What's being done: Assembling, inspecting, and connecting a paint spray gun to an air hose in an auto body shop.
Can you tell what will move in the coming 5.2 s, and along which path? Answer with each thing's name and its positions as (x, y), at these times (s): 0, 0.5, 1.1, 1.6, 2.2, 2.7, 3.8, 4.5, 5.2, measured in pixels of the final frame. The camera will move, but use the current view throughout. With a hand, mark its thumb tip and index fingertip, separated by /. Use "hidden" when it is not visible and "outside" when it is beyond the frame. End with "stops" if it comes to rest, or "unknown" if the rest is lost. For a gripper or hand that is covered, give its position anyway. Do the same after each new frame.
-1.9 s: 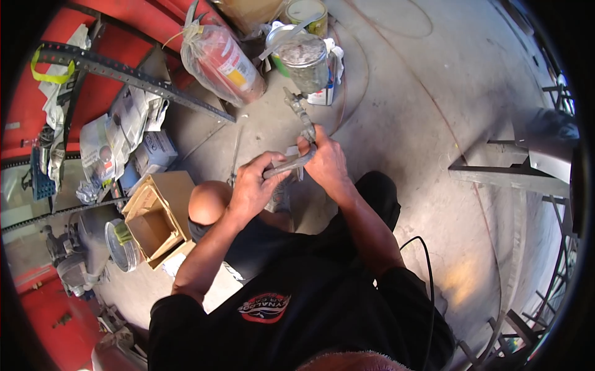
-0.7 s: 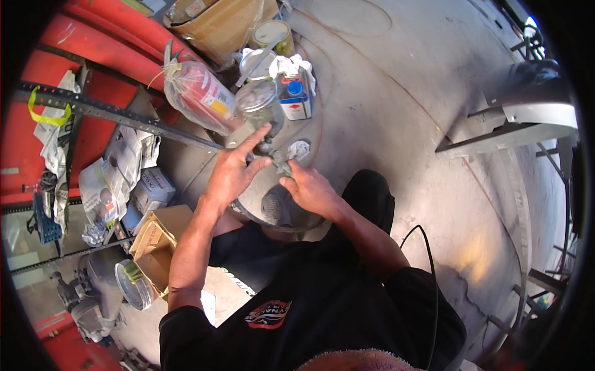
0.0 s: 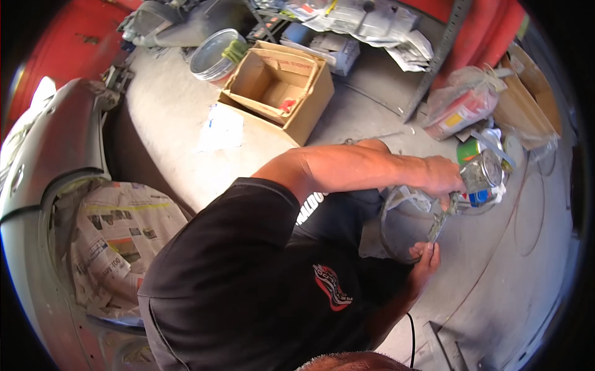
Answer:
paint spray gun with metal cup: (465, 186) (467, 181) (466, 182) (471, 182) (462, 172) (457, 168) (459, 170) (457, 176) (458, 178)
gray rubber air hose: (389, 243) (394, 235) (391, 219) (395, 230) (392, 211) (401, 201) (397, 202) (394, 203) (400, 195)
left hand: (443, 209)/(456, 194) (448, 204)/(459, 188) (448, 201)/(462, 186) (450, 204)/(465, 189) (445, 194)/(461, 179) (442, 191)/(454, 175) (441, 194)/(454, 177) stops
right hand: (431, 243)/(424, 241) (437, 239)/(435, 235) (435, 240)/(435, 236) (439, 243)/(436, 240) (433, 236)/(429, 233) (428, 235)/(425, 235) (427, 237)/(430, 237) (423, 237)/(418, 234) (424, 239)/(417, 236)

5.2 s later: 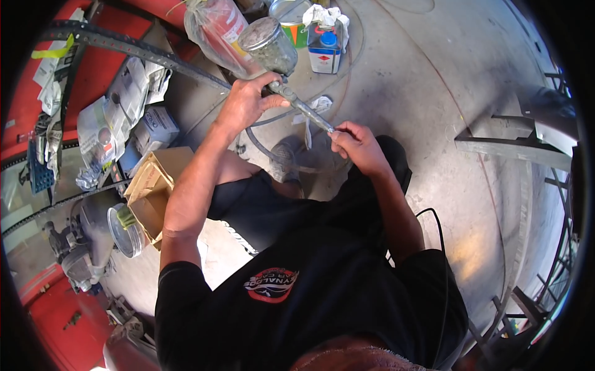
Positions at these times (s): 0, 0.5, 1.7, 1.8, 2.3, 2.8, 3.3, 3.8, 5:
paint spray gun with metal cup: (274, 76) (277, 76) (288, 86) (287, 82) (276, 79) (302, 87) (289, 92) (294, 87) (284, 89)
long-nozzle air gun: (239, 146) (239, 146) (239, 146) (239, 146) (239, 146) (239, 146) (239, 146) (239, 146) (223, 155)
gray rubber air hose: (267, 153) (268, 154) (261, 157) (260, 156) (274, 171) (285, 118) (271, 129) (276, 139) (290, 159)
small metal hose fitting: (335, 133) (338, 134) hidden hidden hidden hidden hidden hidden (265, 122)
left hand: (289, 102)/(280, 79) (290, 102)/(280, 80) (233, 82)/(231, 93) (225, 91)/(226, 101) (236, 160)/(238, 166) (259, 158)/(268, 151) (261, 140)/(267, 134) (264, 148)/(266, 144) (228, 163)/(230, 166)
right hand: (333, 135)/(328, 141) (331, 141)/(329, 141) (296, 110)/(307, 112) (295, 107)/(306, 108) (287, 101)/(299, 101) (298, 119)/(303, 116) (308, 129)/(310, 119) (301, 126)/(298, 119) (267, 125)/(267, 119)

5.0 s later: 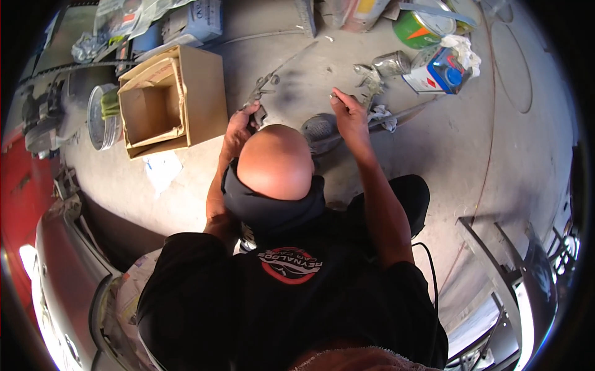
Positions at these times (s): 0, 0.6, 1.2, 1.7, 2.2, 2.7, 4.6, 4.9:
long-nozzle air gun: (259, 91) (262, 45) outside outside outside (430, 17) stops
gray rubber air hose: (325, 140) (297, 116) (336, 161) (359, 208) (367, 198) (364, 213) (361, 214) (359, 214)
small metal hose fitting: (334, 95) (350, 94) (400, 76) (431, 93) (435, 104) (425, 104) (428, 120) (424, 115)
left hand: (259, 103)/(259, 108) (273, 69)/(260, 65) outside (453, 49)/(425, 23) (455, 71)/(432, 33) (443, 73)/(428, 47) (436, 75)/(421, 50) (438, 78)/(422, 51)
right hand: (335, 100)/(337, 91) (353, 101)/(352, 93) (403, 88)/(408, 75) (431, 103)/(429, 87) (427, 112)/(439, 97) (416, 112)/(421, 101) (423, 121)/(450, 91) (418, 119)/(446, 88)

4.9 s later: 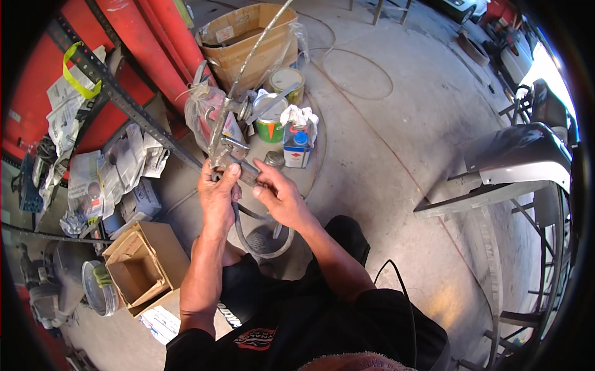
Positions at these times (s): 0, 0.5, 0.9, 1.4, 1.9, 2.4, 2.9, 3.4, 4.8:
long-nozzle air gun: (220, 144) (218, 143) (221, 144) (220, 144) (221, 144) (221, 145) (228, 149) (264, 150) (386, 156)
gray rubber air hose: (260, 255) (262, 256) (264, 259) (263, 258) (262, 257) (263, 260) (266, 265) (264, 250) (355, 247)
left hand: (237, 165)/(228, 160) (233, 166)/(226, 160) (237, 166)/(229, 159) (237, 166)/(227, 160) (238, 167)/(229, 161) (237, 166)/(229, 163) (242, 170)/(234, 163) (268, 168)/(263, 163) (311, 262)/(322, 249)
right hand: (258, 188)/(257, 161) (256, 187)/(256, 159) (256, 191)/(252, 166) (256, 189)/(253, 163) (257, 188)/(256, 162) (258, 189)/(257, 165) (259, 192)/(255, 168) (263, 188)/(282, 148) (377, 167)/(382, 165)

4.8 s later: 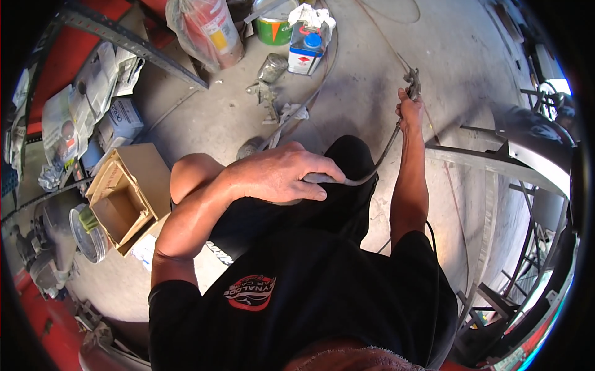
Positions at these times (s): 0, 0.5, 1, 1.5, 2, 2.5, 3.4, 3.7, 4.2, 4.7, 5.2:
long-nozzle air gun: (412, 82) (422, 60) (398, 89) (470, 4) hidden hidden hidden hidden hidden hidden hidden
gray rubber air hose: (368, 177) (355, 148) (371, 175) (404, 113) hidden hidden hidden hidden hidden hidden hidden
left hand: (324, 197)/(339, 179) (297, 201)/(322, 178) (294, 166)/(317, 140) (279, 178)/(282, 174) (159, 151)/(155, 156) (353, 8)/(338, 3) unknown
right hand: (399, 91)/(404, 90) (406, 59)/(414, 64) (390, 94)/(399, 86) (456, 16)/(471, 16) unknown

